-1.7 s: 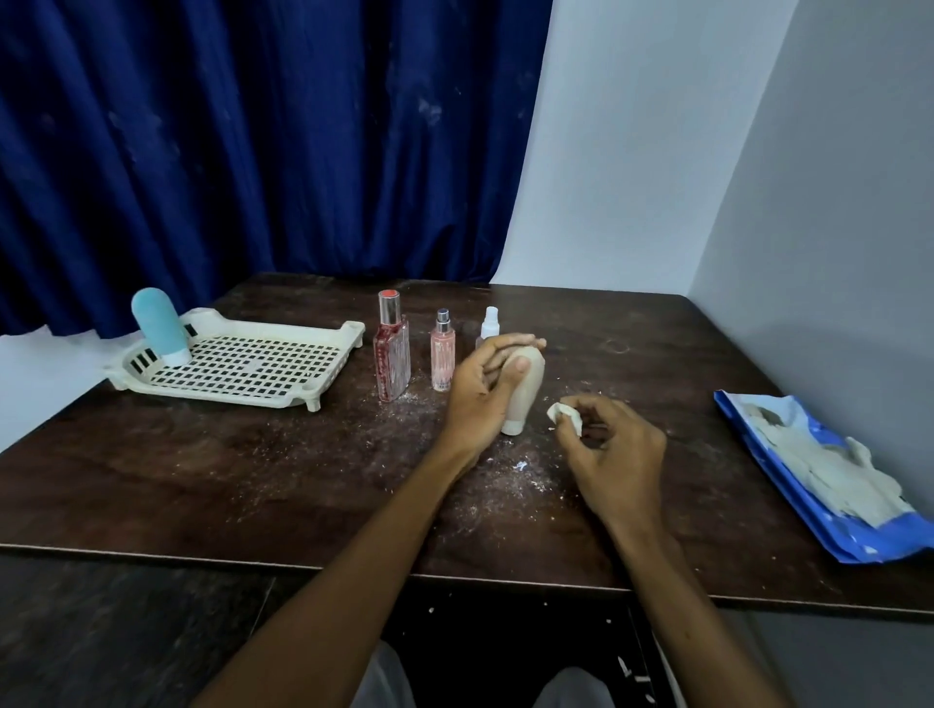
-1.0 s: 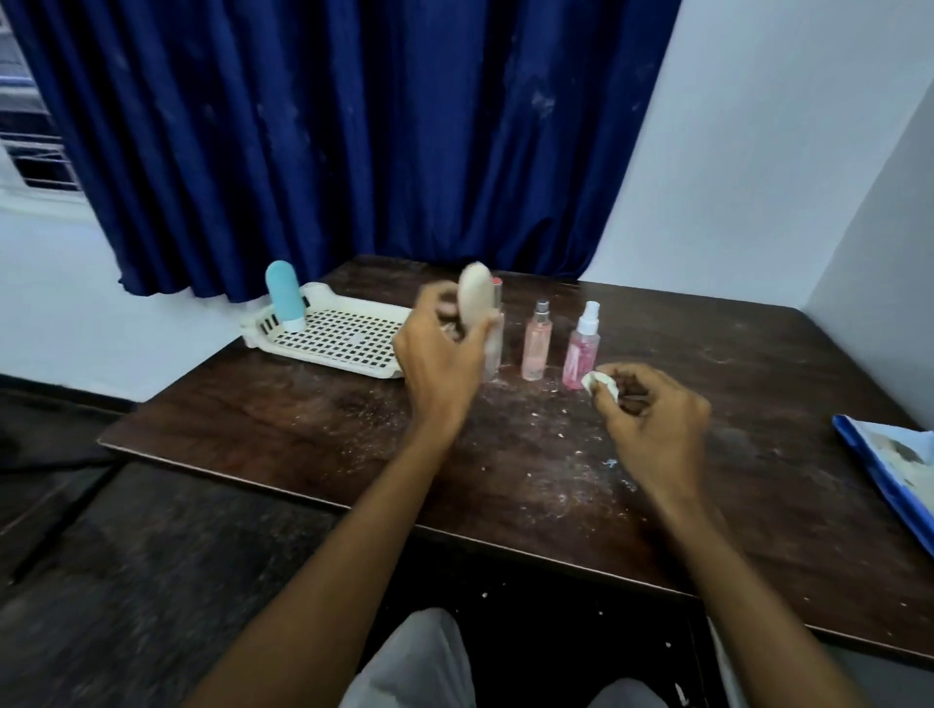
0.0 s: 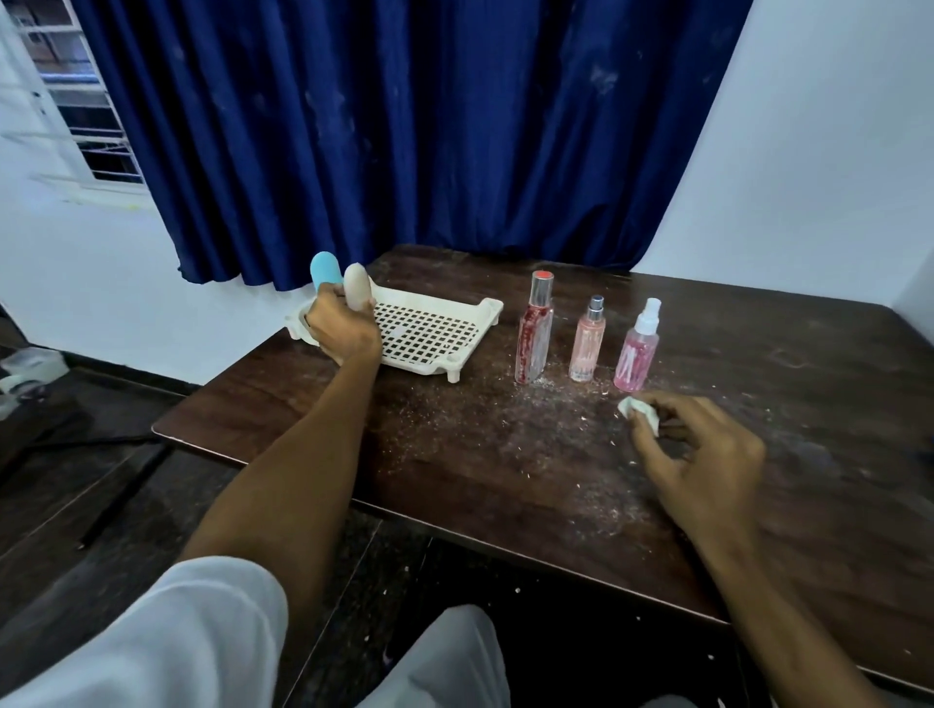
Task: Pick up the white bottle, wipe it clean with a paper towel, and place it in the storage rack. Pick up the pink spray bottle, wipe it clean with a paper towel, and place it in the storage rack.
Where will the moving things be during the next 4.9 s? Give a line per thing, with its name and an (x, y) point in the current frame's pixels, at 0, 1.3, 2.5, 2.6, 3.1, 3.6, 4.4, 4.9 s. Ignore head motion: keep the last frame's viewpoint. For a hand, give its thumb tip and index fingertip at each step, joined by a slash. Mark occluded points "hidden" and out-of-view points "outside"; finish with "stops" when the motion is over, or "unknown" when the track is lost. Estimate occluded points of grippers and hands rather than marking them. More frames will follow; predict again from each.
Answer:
pink spray bottle with white nozzle: (636, 350) (636, 350) (691, 385) (693, 385) (704, 384) stops
crumpled white paper towel: (639, 413) (736, 376) (729, 385) (728, 385) (685, 397) stops
slim peach perfume bottle with silver nozzle: (587, 342) (587, 342) (587, 342) (587, 342) (587, 342) (592, 338) (601, 332) (614, 328)
left hand: (369, 295)/(348, 297) (637, 309)/(646, 290) (693, 327)/(694, 322) (692, 328)/(694, 324) (715, 332)/(717, 333) (587, 334)/(586, 314) (608, 353)/(587, 325) (643, 353)/(633, 322)
right hand: (638, 416)/(638, 398) (742, 372)/(749, 363) (733, 386)/(733, 372) (733, 386)/(733, 372) (687, 398)/(685, 384) (693, 401)/(690, 386) stops

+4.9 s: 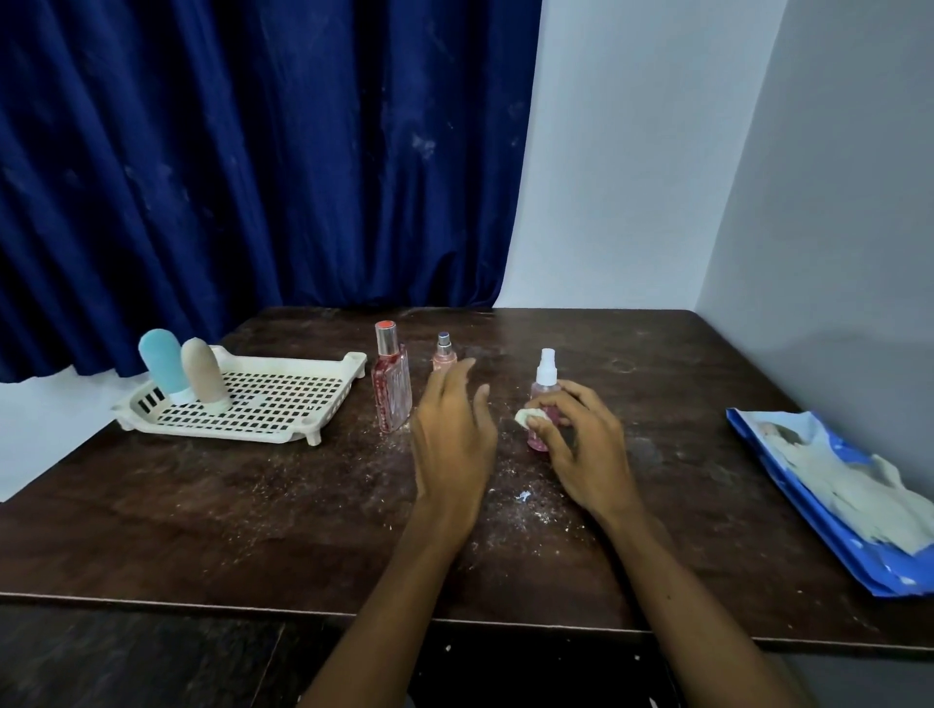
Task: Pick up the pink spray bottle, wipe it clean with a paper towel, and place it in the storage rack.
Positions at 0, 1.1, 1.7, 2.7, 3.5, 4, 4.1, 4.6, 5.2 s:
crumpled white paper towel: (531, 418) (551, 372) (544, 382) (558, 367) (555, 367) (552, 378) (549, 389) (547, 383) (562, 410)
left hand: (482, 384)/(470, 357) (523, 341)/(536, 334) (534, 346)/(544, 337) (541, 347)/(551, 337) (534, 346)/(555, 343) (532, 347)/(539, 338) (531, 347)/(538, 336) (535, 351)/(534, 332) (522, 352)/(524, 343)
right hand: (537, 417)/(532, 404) (552, 369)/(547, 358) (542, 388)/(541, 370) (562, 369)/(554, 356) (559, 365)/(553, 355) (548, 381)/(546, 367) (540, 393)/(539, 377) (545, 389)/(540, 372) (548, 420)/(553, 410)

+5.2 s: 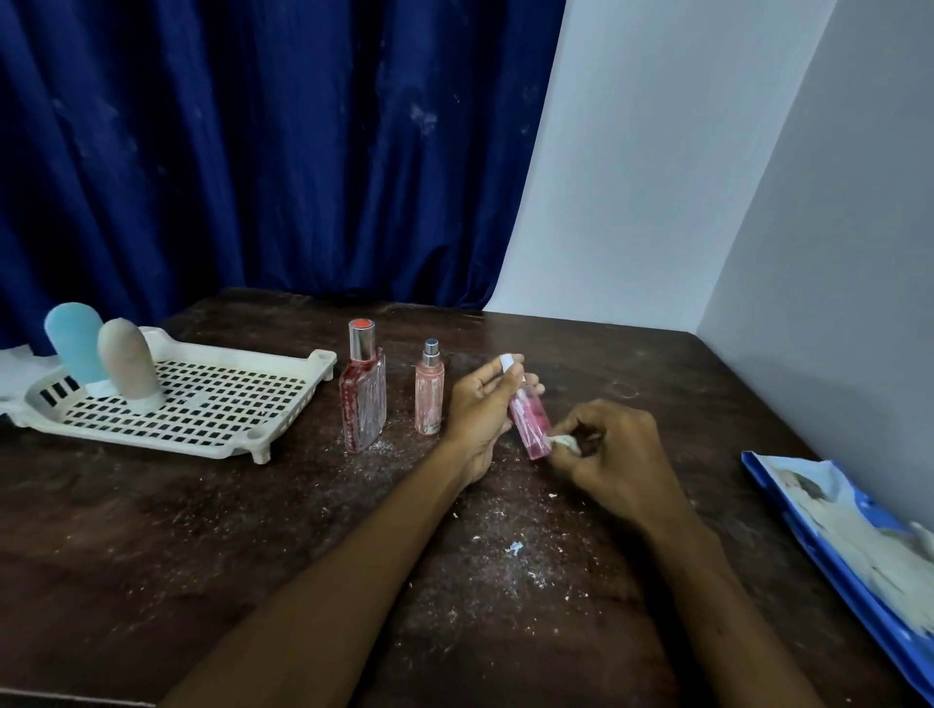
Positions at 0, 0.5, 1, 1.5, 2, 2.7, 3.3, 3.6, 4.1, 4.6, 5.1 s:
crumpled white paper towel: (565, 442) (566, 445) (559, 444) (557, 429) (557, 425) (553, 409) (555, 445) (566, 399) (564, 427) (564, 402) (562, 416)
left hand: (520, 368)/(522, 357) (516, 370)/(524, 362) (520, 373)/(526, 362) (524, 375)/(538, 366) (525, 374)/(544, 366) (534, 364)/(538, 365) (522, 369)/(537, 364) (543, 374)/(561, 369) (536, 373)/(546, 368) (550, 376)/(553, 362) (530, 375)/(555, 369)
right hand: (547, 453)/(553, 443) (548, 458)/(542, 444) (545, 456)/(544, 446) (550, 433)/(542, 421) (549, 432)/(543, 415) (549, 408)/(543, 391) (546, 453)/(537, 442) (564, 405)/(563, 385) (555, 433)/(552, 419) (557, 406)/(556, 385) (555, 415)/(552, 394)

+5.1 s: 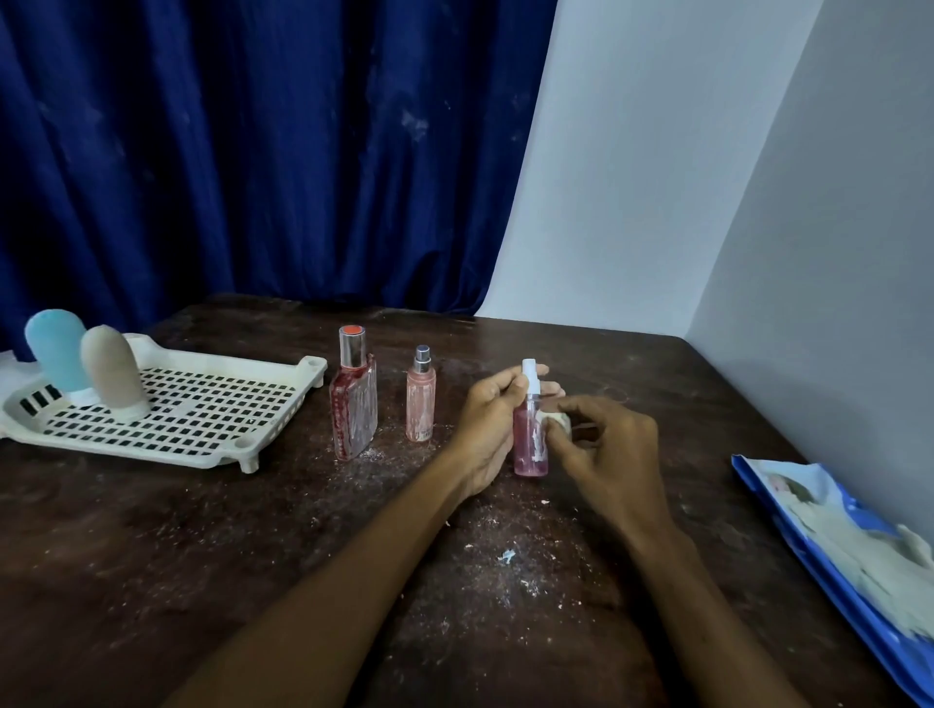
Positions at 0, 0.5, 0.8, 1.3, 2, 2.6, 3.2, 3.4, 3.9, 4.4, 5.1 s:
crumpled white paper towel: (555, 422) (561, 422) (554, 431) (559, 436) (560, 454) (555, 460) (561, 453) (564, 453) (563, 461) (555, 447) (543, 423)
left hand: (523, 381)/(548, 374) (526, 379)/(552, 374) (522, 378)/(546, 372) (519, 378)/(537, 371) (511, 382)/(529, 375) (526, 381)/(526, 370) (530, 382)/(519, 370) (531, 382)/(517, 370) (518, 380)/(511, 371) (544, 386)/(533, 372) (517, 389)/(526, 376)
right hand: (548, 421)/(544, 400) (553, 420)/(550, 408) (544, 433)/(542, 416) (545, 443)/(542, 430) (543, 460)/(548, 452) (540, 472)/(546, 464) (543, 462)/(544, 451) (549, 463)/(557, 458) (546, 471)/(554, 467) (544, 453)/(545, 443) (532, 443)/(536, 401)

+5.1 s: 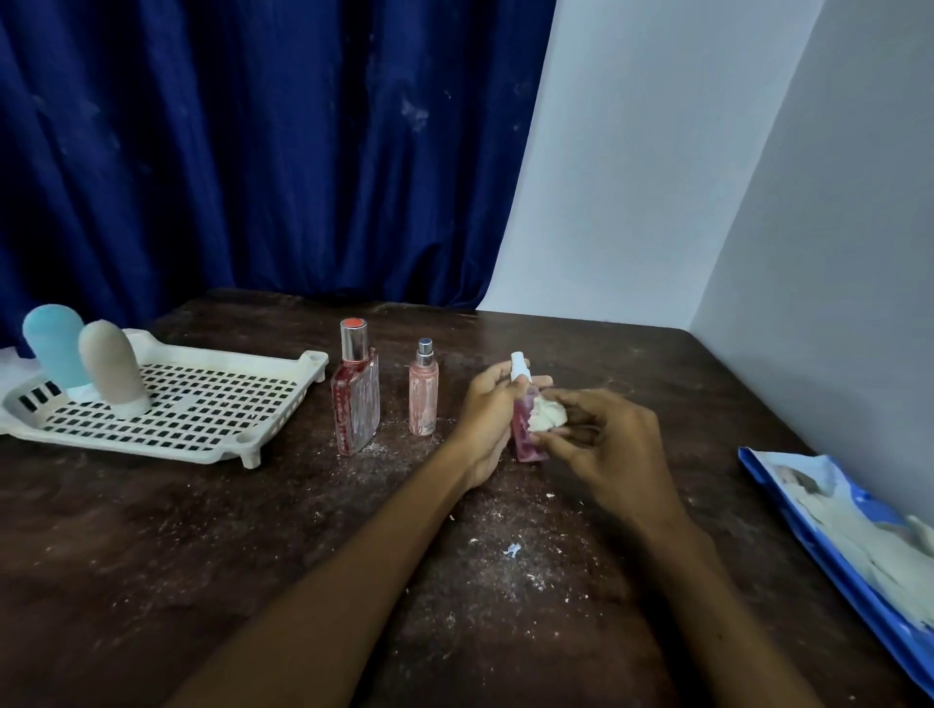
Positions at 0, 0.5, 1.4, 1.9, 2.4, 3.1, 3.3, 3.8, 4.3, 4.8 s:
crumpled white paper towel: (547, 416) (550, 415) (551, 403) (558, 393) (549, 447) (556, 437) (545, 440) (539, 468) (545, 458) (548, 433)
left hand: (520, 382)/(530, 369) (532, 382)/(530, 364) (542, 388)/(542, 365) (537, 391)/(554, 370) (524, 374)/(542, 373) (514, 373)/(532, 368) (511, 376)/(530, 372) (516, 374)/(529, 370) (515, 373)/(519, 365) (508, 378)/(512, 356)
right hand: (537, 437)/(541, 394) (546, 427)/(540, 402) (556, 415)/(549, 398) (556, 407)/(551, 385) (543, 451)/(532, 441) (545, 443)/(542, 436) (537, 447)/(532, 438) (529, 479)/(519, 463) (535, 469)/(527, 457) (540, 436)/(534, 424)

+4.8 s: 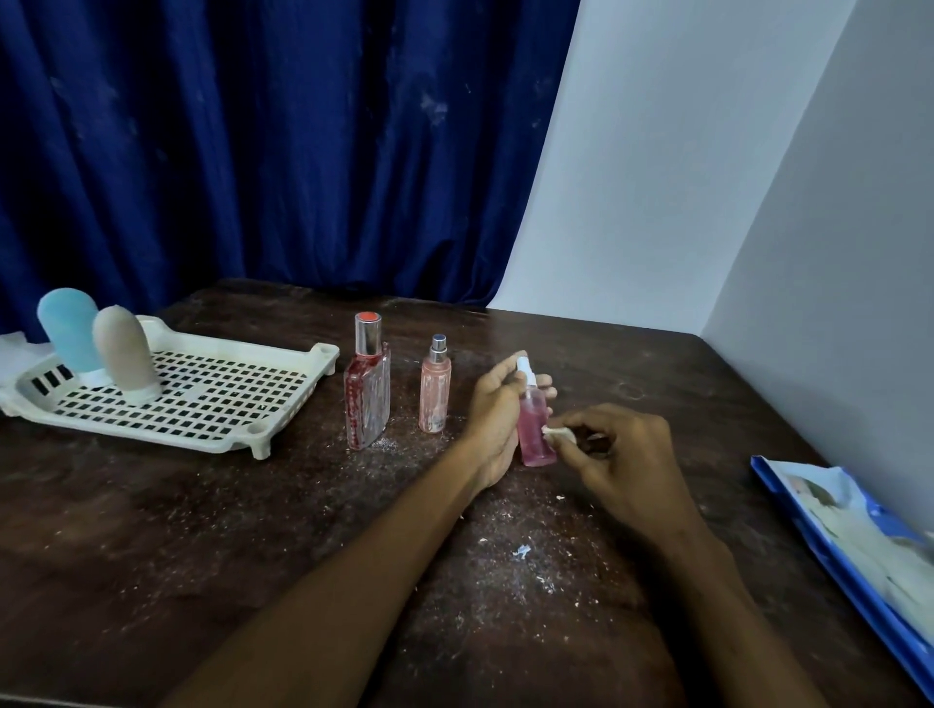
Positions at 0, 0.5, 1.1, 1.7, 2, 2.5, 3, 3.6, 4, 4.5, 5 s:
crumpled white paper towel: (560, 435) (551, 418) (548, 423) (555, 462) (556, 462) (560, 445) (560, 424) (563, 427) (566, 461) (580, 437) (601, 437)
left hand: (520, 378)/(524, 356) (537, 373)/(556, 366) (533, 373)/(558, 367) (531, 373)/(542, 371) (536, 373)/(543, 367) (528, 374)/(550, 372) (541, 377)/(563, 374) (540, 384)/(555, 380) (527, 374)/(537, 374) (524, 372)/(537, 373) (544, 359)/(549, 342)
right hand: (552, 438)/(547, 425) (556, 425)/(547, 409) (554, 432)/(539, 409) (547, 474)/(537, 462) (545, 476)/(537, 464) (554, 453)/(548, 436) (566, 434)/(552, 415) (557, 430)/(551, 415) (558, 461)/(565, 453) (573, 441)/(585, 443) (603, 439)/(609, 447)

